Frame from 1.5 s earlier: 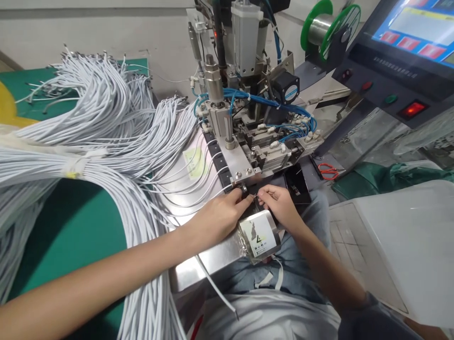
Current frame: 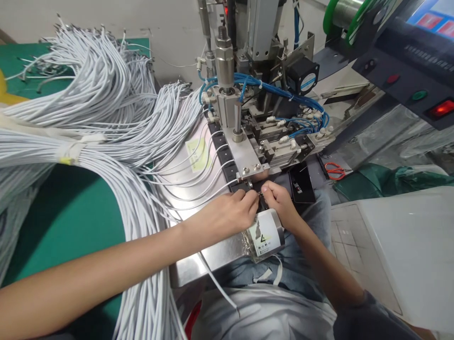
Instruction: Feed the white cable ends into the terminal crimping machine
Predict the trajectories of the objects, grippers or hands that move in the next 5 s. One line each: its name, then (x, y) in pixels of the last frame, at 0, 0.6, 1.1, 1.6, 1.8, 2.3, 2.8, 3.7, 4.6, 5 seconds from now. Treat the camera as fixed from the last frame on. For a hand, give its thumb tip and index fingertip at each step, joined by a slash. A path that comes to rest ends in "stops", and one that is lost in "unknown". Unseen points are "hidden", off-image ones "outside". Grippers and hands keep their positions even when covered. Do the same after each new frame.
white cable: (258, 194) (253, 197) (251, 198) (249, 198) (249, 199) (232, 183) stops
white cable: (217, 282) (217, 282) (217, 282) (217, 282) (217, 282) (210, 288) (269, 218) (262, 214) (262, 212) (259, 196)
left hand: (243, 207)/(251, 202) (234, 211)/(239, 208) (230, 209)/(231, 214) (231, 210)/(230, 216) (230, 212)/(231, 214) (241, 216)/(239, 220) (259, 216)/(269, 214) (257, 211)/(262, 213) (256, 211)/(256, 209) (247, 203)/(250, 202)
right hand: (261, 187)/(267, 199) (260, 187)/(265, 198) (260, 188)/(265, 198) (270, 196)/(253, 195) (270, 197)/(256, 196) (227, 299)/(222, 310) (270, 212)/(271, 209) (270, 208)/(259, 203) (267, 205)/(265, 218) (268, 191)/(262, 193)

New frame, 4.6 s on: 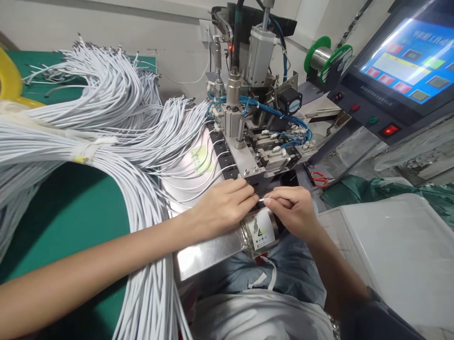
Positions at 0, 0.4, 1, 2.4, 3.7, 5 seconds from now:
white cable: (260, 200) (255, 194) (255, 195) (235, 189) (229, 181) (229, 181)
white cable: hidden hidden hidden (171, 274) (266, 204) (261, 203)
left hand: (254, 203)/(254, 204) (244, 202)/(246, 203) (237, 204)/(252, 196) (225, 195)/(227, 199) (265, 209)/(267, 213) (259, 210)/(260, 213)
right hand: (263, 200)/(261, 212) (263, 192)/(258, 194) (258, 192)/(259, 198) (170, 269)/(177, 270) (269, 207)/(264, 205) (266, 199)/(263, 210)

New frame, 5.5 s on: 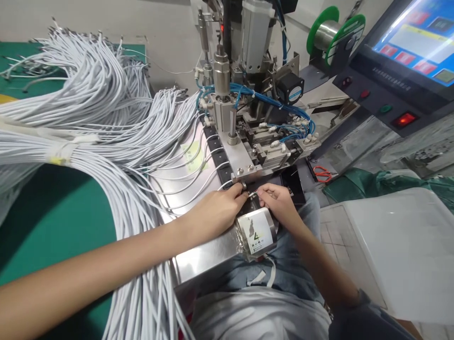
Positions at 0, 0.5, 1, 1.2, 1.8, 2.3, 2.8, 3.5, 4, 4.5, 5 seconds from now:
white cable: (252, 194) (252, 195) (251, 195) (245, 198) (230, 187) (225, 183) stops
white cable: hidden hidden hidden hidden hidden (198, 285) (262, 202) (257, 201) (255, 200) (256, 201) (252, 199)
left hand: (235, 205)/(245, 197) (231, 207)/(249, 195) (229, 207)/(248, 194) (222, 210)/(228, 212) (213, 202)/(220, 201) (243, 216)/(239, 219) (255, 208)/(267, 206) (246, 205)/(261, 208) (251, 205)/(258, 207) (253, 208)/(256, 213) (242, 200)/(253, 203)
right hand: (257, 191)/(257, 197) (256, 192)/(258, 198) (254, 191)/(256, 197) (253, 190)/(258, 199) (178, 314)/(173, 303) (217, 291)/(204, 286) (270, 198)/(262, 197) (261, 198)/(261, 209) (261, 197)/(254, 204) (259, 199)/(252, 203) (260, 198)/(256, 207)

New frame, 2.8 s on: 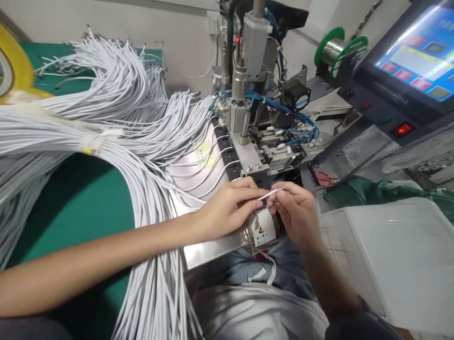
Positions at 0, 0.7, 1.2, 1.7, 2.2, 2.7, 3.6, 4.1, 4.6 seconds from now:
white cable: (268, 195) (264, 194) (263, 193) (263, 193) (259, 192) (257, 192) (257, 191) (257, 192) (251, 194)
left hand: (262, 200)/(272, 200) (253, 197)/(266, 202) (258, 197)/(264, 200) (260, 200)/(262, 206) (250, 192)/(259, 197) (246, 200)/(248, 200) (241, 199)/(252, 194) (241, 200)/(252, 194) (231, 205)/(231, 210)
right hand: (276, 192)/(268, 192) (268, 192)/(267, 202) (268, 191)/(261, 198) (266, 193)/(259, 196) (266, 192)/(262, 200) (267, 189)/(261, 190) (260, 186)/(261, 189) (260, 190)/(260, 193) (256, 188)/(263, 196)

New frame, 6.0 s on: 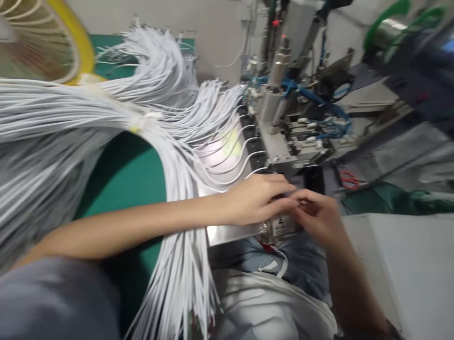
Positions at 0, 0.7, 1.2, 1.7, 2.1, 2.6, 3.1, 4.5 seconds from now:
white cable: (292, 197) (289, 178) (282, 179) (287, 180) (285, 180) (286, 179) (281, 182) (275, 182)
left hand: (298, 205)/(301, 202) (286, 179)/(285, 185) (285, 183)/(274, 186) (289, 182)/(285, 191) (281, 177)/(272, 185) (282, 185)/(283, 190) (271, 186)/(273, 188) (253, 190)/(254, 194)
right hand: (286, 208)/(287, 209) (298, 180)/(289, 178) (291, 182)/(282, 182) (292, 177)/(281, 181) (294, 180)/(294, 196) (294, 177)/(287, 186) (285, 179)/(285, 185) (287, 176)/(289, 185)

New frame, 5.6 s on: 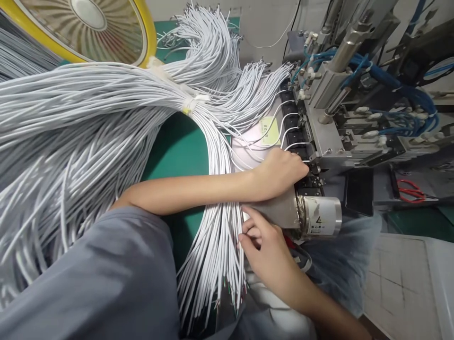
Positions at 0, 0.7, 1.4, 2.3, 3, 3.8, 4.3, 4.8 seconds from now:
white cable: (240, 231) (333, 213) (358, 180) (344, 178) (336, 177) (325, 174) (326, 175) (306, 157)
left hand: (291, 166)/(290, 172) (347, 223)/(332, 217) (345, 184)/(348, 191) (327, 179)/(327, 189) (323, 184)/(316, 188) (298, 178)/(315, 175) (301, 179)/(313, 177) (294, 180)/(291, 186)
right hand: (246, 236)/(236, 210) (308, 225)/(303, 230) (356, 181)/(344, 181) (346, 180)/(337, 191) (341, 181)/(333, 192) (326, 174)/(324, 180) (324, 170)/(326, 180) unknown

